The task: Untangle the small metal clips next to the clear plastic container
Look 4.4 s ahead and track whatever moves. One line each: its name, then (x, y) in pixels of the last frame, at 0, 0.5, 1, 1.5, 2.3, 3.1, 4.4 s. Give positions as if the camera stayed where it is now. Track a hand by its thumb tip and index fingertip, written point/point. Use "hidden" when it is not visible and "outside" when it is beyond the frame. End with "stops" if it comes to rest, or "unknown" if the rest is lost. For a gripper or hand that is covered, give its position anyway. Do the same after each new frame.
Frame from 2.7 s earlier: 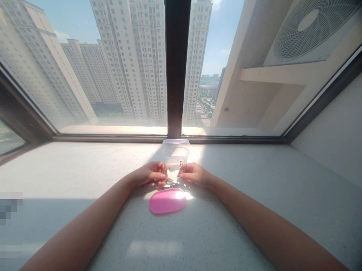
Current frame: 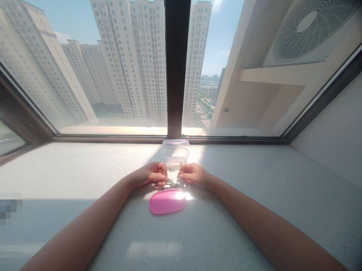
left hand: (167, 179)/(165, 176) (167, 179)/(165, 176) (167, 180)/(165, 176) (167, 180)/(165, 175) (167, 181)/(164, 176) (167, 182)/(165, 175) (168, 179)/(171, 171)
right hand: (179, 177)/(179, 178) (179, 176)/(180, 178) (178, 176)/(180, 178) (179, 176)/(180, 178) (180, 177)/(179, 178) (183, 178)/(180, 173) (179, 176)/(175, 167)

